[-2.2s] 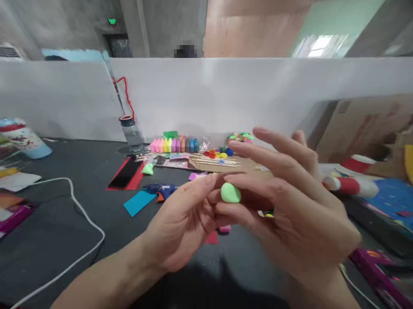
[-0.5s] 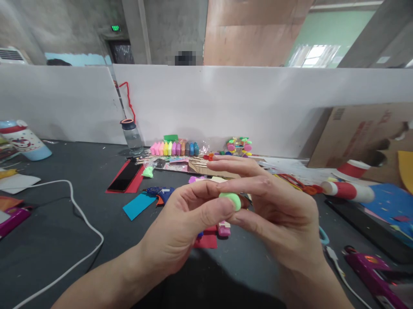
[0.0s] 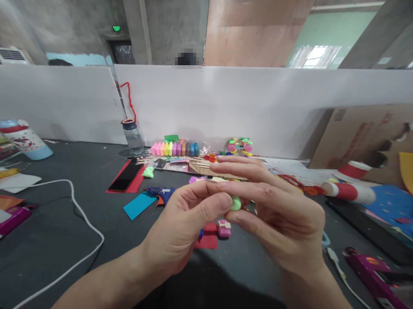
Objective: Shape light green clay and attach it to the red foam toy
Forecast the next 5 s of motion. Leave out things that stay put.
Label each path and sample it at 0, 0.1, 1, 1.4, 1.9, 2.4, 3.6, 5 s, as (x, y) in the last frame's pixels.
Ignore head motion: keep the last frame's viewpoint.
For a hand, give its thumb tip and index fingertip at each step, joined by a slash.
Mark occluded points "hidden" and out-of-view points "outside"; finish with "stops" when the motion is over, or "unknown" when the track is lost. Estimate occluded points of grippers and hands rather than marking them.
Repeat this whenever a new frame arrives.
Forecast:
light green oval clay piece: (233, 203) (233, 202) (230, 199) (228, 200) (229, 198) stops
left hand: (237, 187)/(241, 199) (238, 184)/(244, 196) (231, 182)/(243, 186) (233, 184)/(244, 190) (230, 184)/(237, 191) (232, 184)/(236, 188) (233, 184)/(233, 190) (233, 191)/(236, 203)
right hand: (222, 213)/(214, 189) (225, 210)/(214, 187) (220, 203)/(212, 171) (218, 201)/(209, 171) (216, 207)/(211, 166) (226, 244)/(214, 160) (219, 212)/(215, 173) (224, 200)/(217, 187)

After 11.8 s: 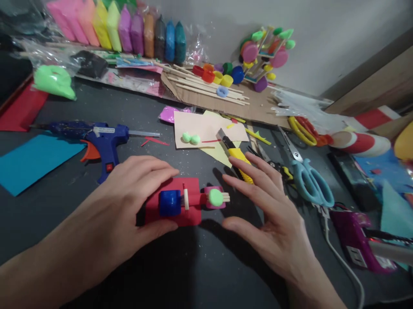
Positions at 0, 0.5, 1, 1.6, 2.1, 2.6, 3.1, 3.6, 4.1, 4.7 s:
light green oval clay piece: (216, 197) (216, 197) (209, 194) (210, 192) (208, 189) (208, 188) (218, 176) (226, 166) (227, 164) hidden
left hand: (181, 216)/(180, 176) (169, 198)/(174, 185) (174, 201)/(176, 178) (177, 210)/(178, 174) (206, 226)/(210, 197) (205, 233)/(208, 197) (161, 191)/(173, 167) (154, 192)/(172, 176) (146, 226)/(175, 223) unknown
right hand: (218, 216)/(222, 179) (213, 203)/(212, 186) (216, 206)/(208, 191) (221, 204)/(218, 186) (226, 205)/(218, 192) (228, 204)/(222, 187) (221, 201)/(223, 174) (241, 172)/(237, 167) (227, 166)/(226, 165) unknown

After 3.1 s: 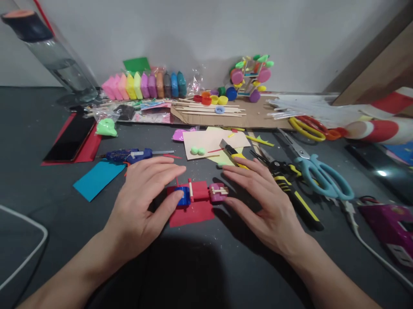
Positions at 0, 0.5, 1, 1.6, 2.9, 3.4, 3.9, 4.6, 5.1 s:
light green oval clay piece: (222, 178) (228, 170) (230, 168) (196, 229) (203, 230) (203, 230) (206, 228) (202, 223) (197, 218)
left hand: (178, 188)/(184, 172) (174, 188)/(183, 177) (170, 203)/(185, 196) (201, 234)/(200, 216) (204, 234)/(208, 223) (204, 234)/(206, 221) (203, 230)/(205, 223) (197, 225)/(200, 218) (191, 220)/(194, 215)
right hand: (224, 197)/(222, 175) (240, 172)/(238, 170) (230, 170)/(230, 169) (206, 233)/(192, 210) (209, 235)/(202, 225) (210, 236)/(204, 227) (210, 235)/(203, 222) (215, 237)/(203, 202) (196, 273)/(198, 190)

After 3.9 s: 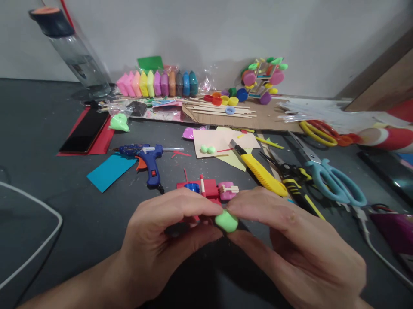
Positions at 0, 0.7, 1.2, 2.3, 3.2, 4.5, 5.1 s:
light green oval clay piece: (226, 221) (223, 217) (217, 212) (228, 220) (224, 218) (226, 224) (226, 224)
left hand: (221, 224)/(225, 217) (216, 219)/(222, 211) (209, 214)/(216, 208) (216, 227)/(228, 216) (224, 219)/(228, 209) (217, 230)/(228, 219) (216, 230)/(228, 223)
right hand: (228, 230)/(225, 215) (234, 232)/(225, 196) (215, 264)/(219, 184) (226, 223)/(221, 215) (226, 229)/(223, 213) (225, 233)/(223, 214) (225, 234)/(223, 217)

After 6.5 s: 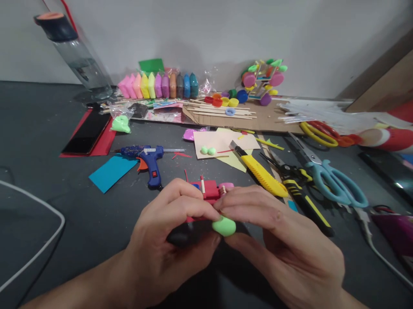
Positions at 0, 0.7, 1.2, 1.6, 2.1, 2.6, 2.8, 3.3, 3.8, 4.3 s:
light green oval clay piece: (224, 226) (224, 226) (224, 225) (225, 223) (223, 222) (231, 184) (230, 182) (229, 188) (226, 189) (225, 189)
left hand: (211, 228)/(224, 222) (209, 225)/(223, 219) (214, 227)/(224, 218) (211, 224)/(222, 216) (211, 224)/(223, 214) (205, 214)/(202, 171) (199, 206)/(201, 172) (193, 199)/(200, 175) stops
right hand: (224, 234)/(219, 218) (223, 233)/(219, 218) (224, 236)/(222, 221) (226, 233)/(222, 211) (225, 228)/(221, 214) (231, 187)/(227, 178) (232, 184)/(229, 176) (229, 191)/(226, 183) (226, 193)/(222, 185) (225, 192)/(223, 186)

